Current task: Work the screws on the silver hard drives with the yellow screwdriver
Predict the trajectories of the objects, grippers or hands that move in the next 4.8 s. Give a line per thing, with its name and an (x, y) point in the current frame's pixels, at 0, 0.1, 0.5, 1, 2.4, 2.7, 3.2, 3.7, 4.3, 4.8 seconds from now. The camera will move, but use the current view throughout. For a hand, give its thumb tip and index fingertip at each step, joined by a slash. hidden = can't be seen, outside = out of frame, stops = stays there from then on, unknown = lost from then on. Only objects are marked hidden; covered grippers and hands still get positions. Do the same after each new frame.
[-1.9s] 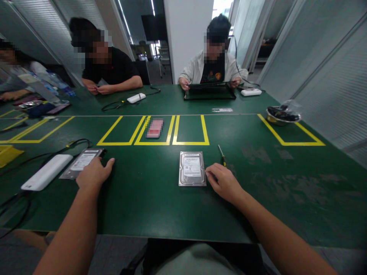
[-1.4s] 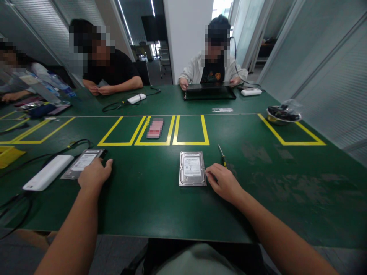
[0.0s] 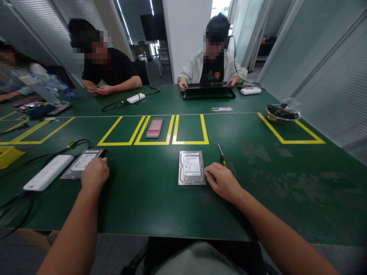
right hand: (208, 173)/(205, 175) (207, 173)/(204, 175) (208, 173)/(204, 175) (209, 173)/(205, 174) (202, 189)/(199, 164) (201, 189)/(198, 165) (200, 190)/(198, 165) (200, 190)/(197, 165) (204, 188)/(200, 161) (207, 186)/(202, 163)

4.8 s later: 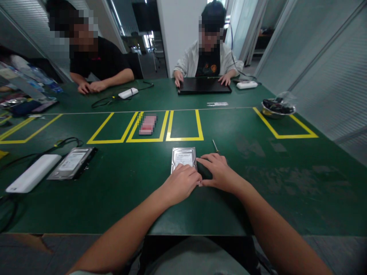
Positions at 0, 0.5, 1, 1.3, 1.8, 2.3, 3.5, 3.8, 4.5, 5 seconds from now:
yellow and dark green screwdriver: (217, 150) (217, 150) (217, 150) (217, 150) (217, 150) (217, 150) (217, 150) (217, 150) (218, 155) (229, 142)
right hand: (201, 182)/(196, 160) (201, 182)/(196, 160) (202, 183)/(197, 160) (202, 183)/(197, 160) (202, 182)/(197, 160) (202, 183)/(198, 160) (204, 179)/(201, 157) (210, 168)/(209, 154) (220, 163)/(219, 156) (240, 141)/(238, 139)

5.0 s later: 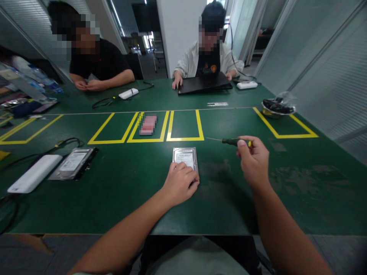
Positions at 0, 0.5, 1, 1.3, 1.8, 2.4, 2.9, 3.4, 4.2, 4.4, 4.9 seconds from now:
yellow and dark green screwdriver: (231, 141) (225, 158) (217, 163) (216, 163) (214, 167) (202, 171) (192, 166) (194, 170) (191, 176) (192, 173) (199, 163)
right hand: (241, 141)/(238, 139) (234, 148)/(227, 147) (222, 155)/(217, 153) (221, 156)/(216, 154) (220, 161)/(214, 158) (208, 169)/(201, 159) (200, 164)/(194, 158) (202, 169)/(195, 165) (210, 177)/(200, 181) (205, 174)/(202, 178) (210, 168)/(203, 168)

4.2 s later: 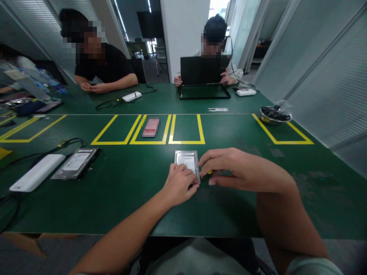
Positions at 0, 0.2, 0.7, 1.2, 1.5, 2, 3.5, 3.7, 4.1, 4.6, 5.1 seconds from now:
right hand: (213, 179)/(204, 182) (208, 176)/(205, 180) (213, 171)/(206, 171) (212, 171)/(199, 176) (211, 171)/(199, 175) (206, 170)/(209, 172) (209, 167)/(205, 168) (210, 167)/(207, 168) (208, 169)/(205, 169) (210, 170)/(201, 174) (210, 171)/(204, 173)

